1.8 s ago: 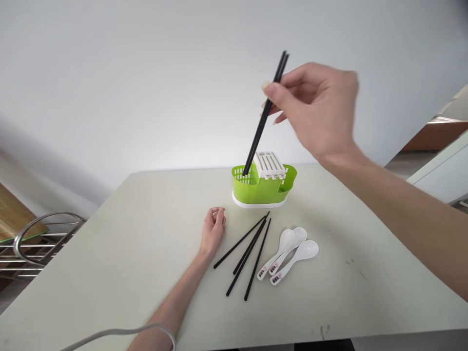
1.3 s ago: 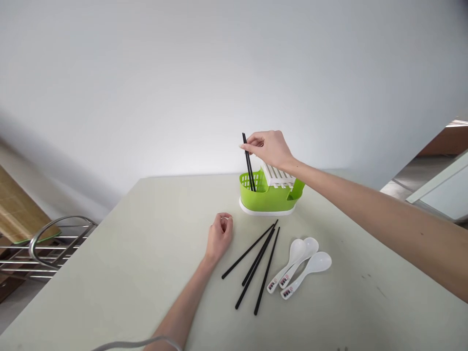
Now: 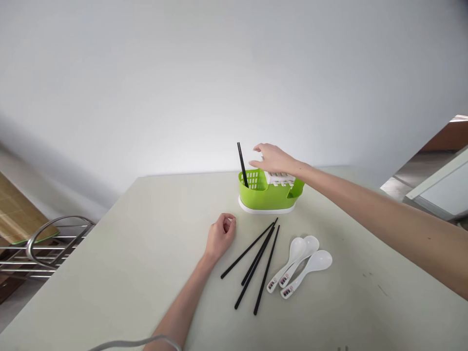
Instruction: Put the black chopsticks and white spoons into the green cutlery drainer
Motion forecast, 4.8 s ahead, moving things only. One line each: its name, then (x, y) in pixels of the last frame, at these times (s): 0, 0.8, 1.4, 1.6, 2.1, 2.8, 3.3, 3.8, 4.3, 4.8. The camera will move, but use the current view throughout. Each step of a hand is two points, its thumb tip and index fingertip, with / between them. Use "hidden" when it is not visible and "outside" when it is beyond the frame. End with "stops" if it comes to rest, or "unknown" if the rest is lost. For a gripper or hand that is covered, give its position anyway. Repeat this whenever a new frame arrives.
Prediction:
pair of black chopsticks: (254, 253) (254, 253) (254, 253) (252, 246) (250, 238) (246, 235) (242, 231) (236, 228) (235, 229) (243, 218)
left hand: (235, 220)/(235, 222) (246, 232)/(244, 233) (255, 249)/(249, 238) (252, 248)/(249, 239) (249, 244)/(249, 235) (249, 237)/(245, 234) (243, 232)/(239, 232) (239, 228)/(236, 230) (237, 229)/(236, 231) (238, 222)/(237, 221)
right hand: (250, 164)/(252, 151) (278, 163)/(268, 159) (360, 239)/(350, 236) (363, 253)/(354, 249) (354, 256)/(347, 255) (352, 260)/(345, 258) stops

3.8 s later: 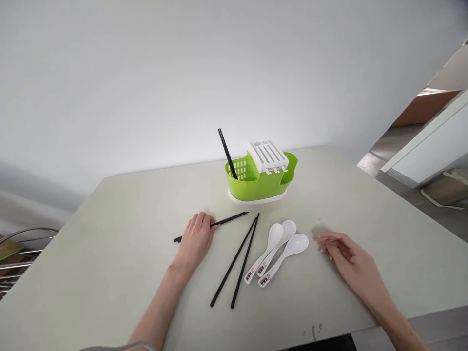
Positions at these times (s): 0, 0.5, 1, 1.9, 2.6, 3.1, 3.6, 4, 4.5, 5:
pair of black chopsticks: (212, 225) (212, 226) (216, 215) (231, 236) (234, 236) (239, 238) (253, 248) (255, 248) (245, 236) (205, 204)
left hand: (217, 224)/(215, 225) (215, 225)/(215, 227) (213, 219)/(214, 217) (231, 223)/(229, 228) (233, 228)/(238, 229) (235, 228)/(242, 232) (233, 225)/(241, 230) (235, 226)/(244, 233) (224, 220)/(228, 225) (187, 196)/(189, 200)
right hand: (328, 242)/(321, 240) (328, 242)/(321, 240) (327, 243)/(322, 240) (263, 263)/(257, 253) (252, 263)/(247, 278) (259, 265)/(251, 269) (273, 269)/(262, 265) (278, 270)/(266, 264) (296, 261)/(279, 251) (340, 243)/(333, 239)

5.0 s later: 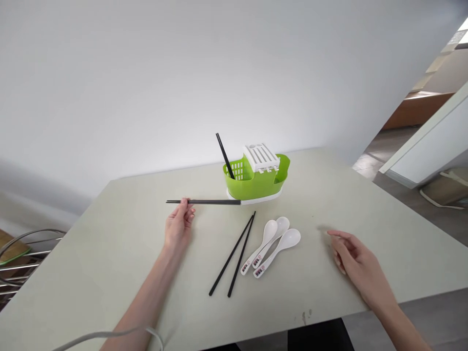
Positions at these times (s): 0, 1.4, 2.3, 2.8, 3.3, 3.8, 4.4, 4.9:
pair of black chopsticks: (204, 202) (225, 161) stops
pair of black chopsticks: (237, 254) (237, 254) (237, 254) (222, 235) (211, 198) (221, 209) (258, 238) (257, 240)
left hand: (187, 195)/(189, 199) (229, 154)/(219, 161) (246, 228)/(237, 226) (221, 233)/(224, 239) (213, 199)/(209, 198) (216, 197)/(215, 201) (252, 225)/(250, 226) (252, 232)/(252, 234)
right hand: (330, 237)/(326, 235) (326, 238)/(316, 238) (323, 239)/(317, 241) (323, 240)/(318, 241) (324, 239)/(318, 241) (325, 241)/(318, 241) (282, 263)/(275, 285) (282, 265)/(270, 278)

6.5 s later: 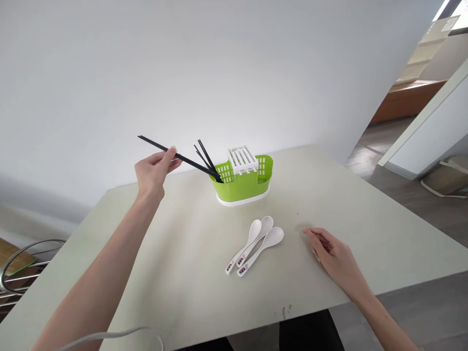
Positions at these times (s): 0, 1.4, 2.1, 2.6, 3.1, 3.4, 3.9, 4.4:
pair of black chopsticks: (179, 157) (206, 168) stops
white soup spoon: (262, 248) (262, 248) (262, 248) (268, 261) (230, 176) (222, 158) (212, 177) (209, 174)
left hand: (177, 148)/(175, 156) (202, 167)/(199, 177) (189, 204)/(192, 213) (191, 206)/(194, 214) (191, 208)/(194, 216) stops
right hand: (308, 234)/(303, 235) (306, 234)/(303, 238) (282, 235)/(283, 236) (279, 236)/(285, 249) (243, 153)/(251, 160) (228, 137)/(235, 139) (207, 169)/(216, 172) (208, 177)/(210, 176)

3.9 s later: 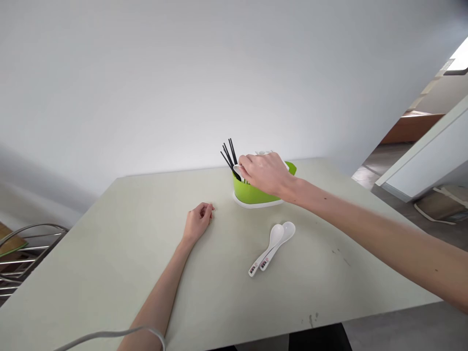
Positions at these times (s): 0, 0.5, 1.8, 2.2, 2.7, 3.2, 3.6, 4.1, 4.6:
white soup spoon: (278, 246) (278, 246) (278, 246) (283, 247) (292, 231) (262, 159) (246, 174) (239, 177) (241, 179)
right hand: (241, 165)/(246, 169) (237, 174)/(237, 173) (291, 223)/(291, 222) (289, 229)/(295, 233) (300, 209)/(307, 215) (275, 140)/(276, 141) (252, 163)/(254, 166) (243, 177)/(244, 177) (268, 218)/(266, 221)

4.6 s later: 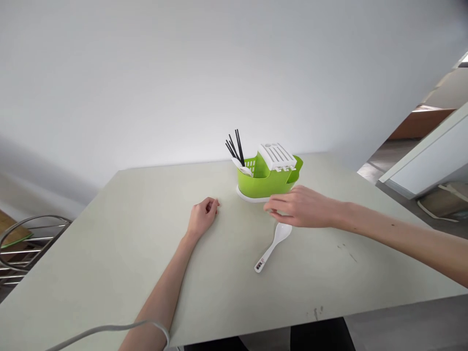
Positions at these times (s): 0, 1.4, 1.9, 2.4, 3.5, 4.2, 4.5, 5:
white soup spoon: (273, 246) (268, 149) (257, 165) (256, 175) (260, 173) stops
green cutlery drainer: (268, 176) (268, 176) (268, 176) (268, 176) (268, 176) (268, 175) (272, 174) (282, 171)
right hand: (274, 211)/(271, 214) (286, 131)/(277, 133) (273, 163)/(264, 167) (267, 174)/(266, 181) (287, 202)/(287, 181) (285, 203)/(286, 180) (289, 201)/(290, 179) (299, 198)/(302, 176)

